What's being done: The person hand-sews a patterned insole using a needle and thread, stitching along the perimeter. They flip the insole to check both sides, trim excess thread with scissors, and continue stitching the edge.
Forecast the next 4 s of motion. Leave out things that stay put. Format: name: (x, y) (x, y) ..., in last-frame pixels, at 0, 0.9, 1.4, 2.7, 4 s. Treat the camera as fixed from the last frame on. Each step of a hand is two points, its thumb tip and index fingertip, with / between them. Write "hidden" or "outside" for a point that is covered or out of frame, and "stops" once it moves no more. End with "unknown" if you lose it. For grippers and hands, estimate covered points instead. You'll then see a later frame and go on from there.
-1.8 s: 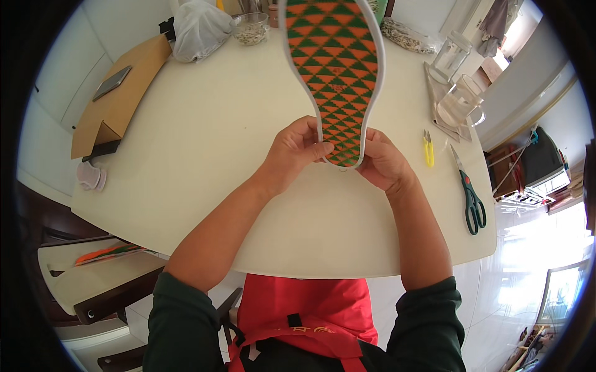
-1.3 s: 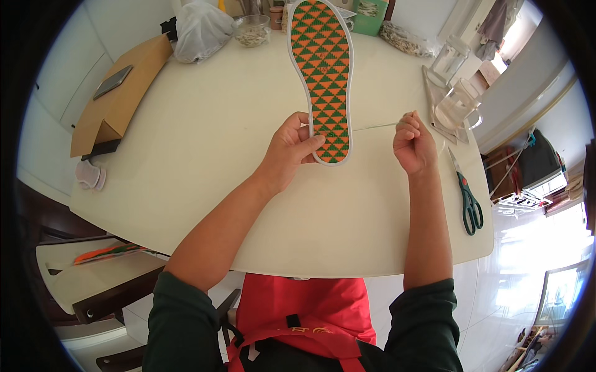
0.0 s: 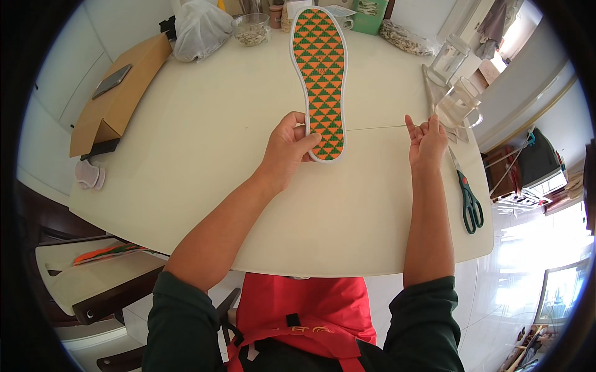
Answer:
orange and green patterned insole: (321, 84) (335, 90) (334, 90) (334, 91) (290, 72)
green thread: (376, 127) (359, 132) (357, 132) (358, 132) (370, 120)
left hand: (319, 134)/(317, 125) (309, 130)/(311, 115) (310, 130)/(310, 114) (308, 130)/(311, 115) (280, 116)/(277, 103)
right hand: (435, 115)/(425, 119) (408, 113)/(399, 119) (406, 113)/(397, 119) (405, 111)/(397, 118) (468, 140)/(460, 134)

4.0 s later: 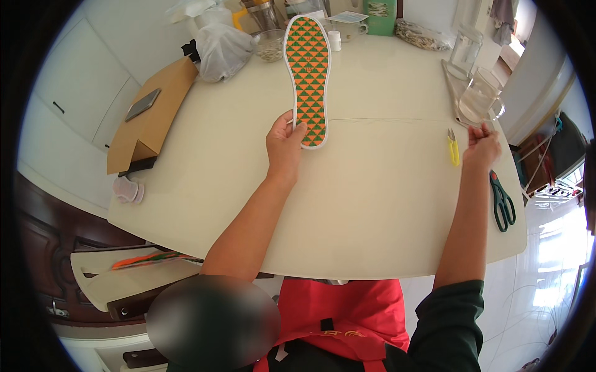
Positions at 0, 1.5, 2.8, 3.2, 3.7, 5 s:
orange and green patterned insole: (308, 81) (341, 90) (349, 94) (345, 92) stops
left hand: (304, 125)/(301, 112) (334, 135)/(331, 120) (336, 139)/(336, 124) (336, 137)/(334, 122) stops
right hand: (494, 130)/(485, 125) (355, 142)/(356, 140) (359, 142)/(357, 142) (356, 141)/(355, 139) (357, 143)/(355, 140) (359, 138)/(359, 136)

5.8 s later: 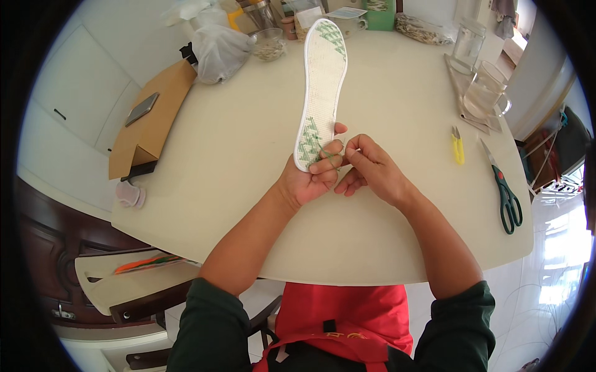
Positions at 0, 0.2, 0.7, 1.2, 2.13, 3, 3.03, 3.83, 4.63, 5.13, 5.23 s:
orange and green patterned insole: (321, 95) (318, 95) (313, 93) (316, 93) (332, 90) (339, 97) (339, 97) (349, 93) stops
green thread: (333, 155) (349, 159) (371, 129) (378, 128) (361, 144) (408, 141) (408, 141) (418, 139) stops
sewing needle: hidden hidden hidden hidden (369, 126) (338, 150) (338, 150) (348, 150) stops
left hand: (322, 132)/(341, 128) (321, 133)/(340, 128) (316, 129)/(337, 122) (317, 129)/(330, 127) (307, 123)/(313, 134) (314, 128)/(317, 141) (314, 128)/(317, 141) (337, 142)/(330, 135) stops
right hand: (352, 146)/(350, 155) (367, 138)/(365, 144) (431, 105)/(429, 110) (444, 103)/(442, 108) (376, 127)/(376, 126) (346, 155)/(348, 154) (346, 155)/(347, 155) (357, 153)/(358, 156) stops

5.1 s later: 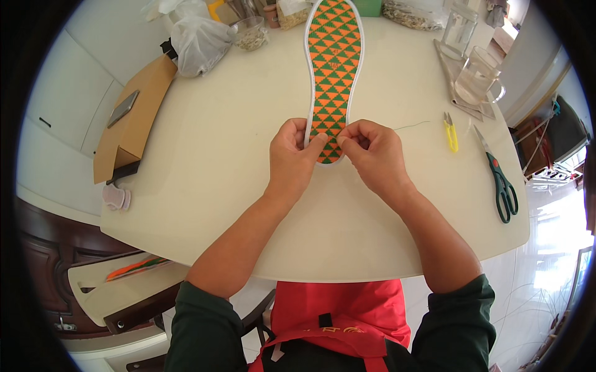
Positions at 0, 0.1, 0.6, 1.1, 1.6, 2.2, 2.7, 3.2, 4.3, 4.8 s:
right hand: (344, 140)/(345, 146) (342, 139)/(344, 144) (342, 139)/(344, 141) (345, 140)/(344, 140) (345, 139)/(346, 140) (341, 139)/(343, 138) (342, 148)/(342, 149) (352, 133)/(353, 130) (346, 138)/(348, 137) (342, 135)/(343, 135)

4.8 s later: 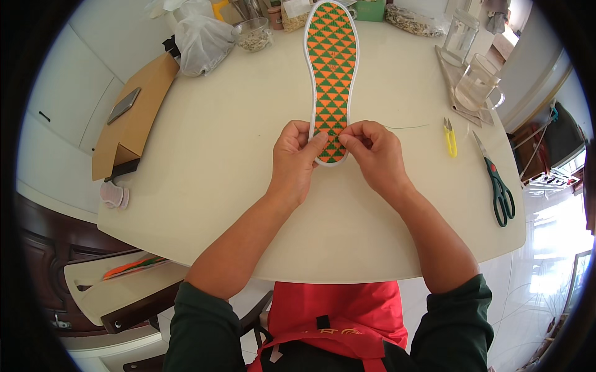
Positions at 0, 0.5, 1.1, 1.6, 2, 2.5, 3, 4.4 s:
orange and green patterned insole: (332, 82) (330, 81) (333, 87) (359, 79) (367, 77) (356, 79) (361, 81) (351, 84)
left hand: (322, 133)/(320, 129) (320, 133)/(317, 128) (316, 128)/(315, 123) (323, 130)/(321, 121) (330, 139)/(325, 131) (324, 134)/(323, 133) (314, 123)/(321, 128) (329, 141)/(326, 136)
right hand: (345, 138)/(345, 138) (341, 142)/(340, 143) (390, 108)/(383, 109) (360, 119)/(356, 121) (362, 116)/(362, 123) (355, 123)/(356, 129) (363, 117)/(363, 123) (356, 125)/(356, 129)

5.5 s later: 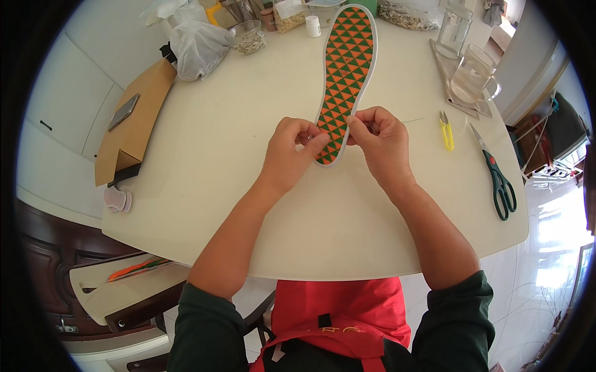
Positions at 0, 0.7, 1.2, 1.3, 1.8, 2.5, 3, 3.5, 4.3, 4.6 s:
orange and green patterned insole: (346, 86) (268, 65) (355, 79) (354, 77) (359, 79) (322, 75) (285, 72) (293, 77) (330, 88) (332, 87)
green thread: (413, 120) (413, 120) (381, 119) (383, 118) (366, 119) (344, 121) (356, 102) (367, 100) (399, 121) (399, 121)
left hand: (323, 138)/(317, 135) (302, 129)/(293, 90) (342, 159)/(319, 101) (340, 159)/(316, 104) (341, 162)/(317, 105) (332, 149)/(316, 105) (283, 127)/(305, 95) (275, 113)/(310, 97) (295, 119)/(330, 118) (298, 117)/(332, 117)
right hand: (351, 117)/(351, 122) (354, 158)/(345, 158) (340, 144)/(328, 135) (343, 139)/(333, 135) (350, 132)/(342, 125) (365, 119)/(365, 119) (402, 99)/(403, 98) (421, 95)/(422, 96) (329, 136)/(332, 131) (326, 146)/(330, 142)

